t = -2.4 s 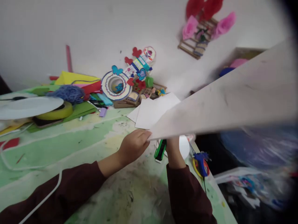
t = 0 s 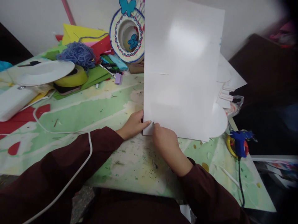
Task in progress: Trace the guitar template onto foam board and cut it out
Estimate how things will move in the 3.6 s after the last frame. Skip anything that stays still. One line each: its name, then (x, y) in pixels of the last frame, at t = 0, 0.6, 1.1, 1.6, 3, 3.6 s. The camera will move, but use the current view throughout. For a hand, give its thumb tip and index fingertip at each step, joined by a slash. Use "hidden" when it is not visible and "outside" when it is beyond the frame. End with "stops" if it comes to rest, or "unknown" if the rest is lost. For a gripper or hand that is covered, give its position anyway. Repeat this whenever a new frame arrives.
large white foam board sheet: (180, 72) (174, 63) (172, 76) (171, 87) (190, 54) (191, 59)
green and black utility knife: hidden (167, 145) (190, 144) (192, 143) (153, 121) hidden
left hand: (150, 121)/(149, 118) (147, 114)/(147, 107) (147, 112)/(146, 105) (155, 123)/(152, 113) (152, 121)/(150, 118) (150, 122)/(147, 120)
right hand: (159, 132)/(156, 132) (167, 143)/(165, 144) (193, 125)/(194, 130) (196, 127)/(199, 131) (155, 122)/(154, 123) (160, 132)/(158, 131)

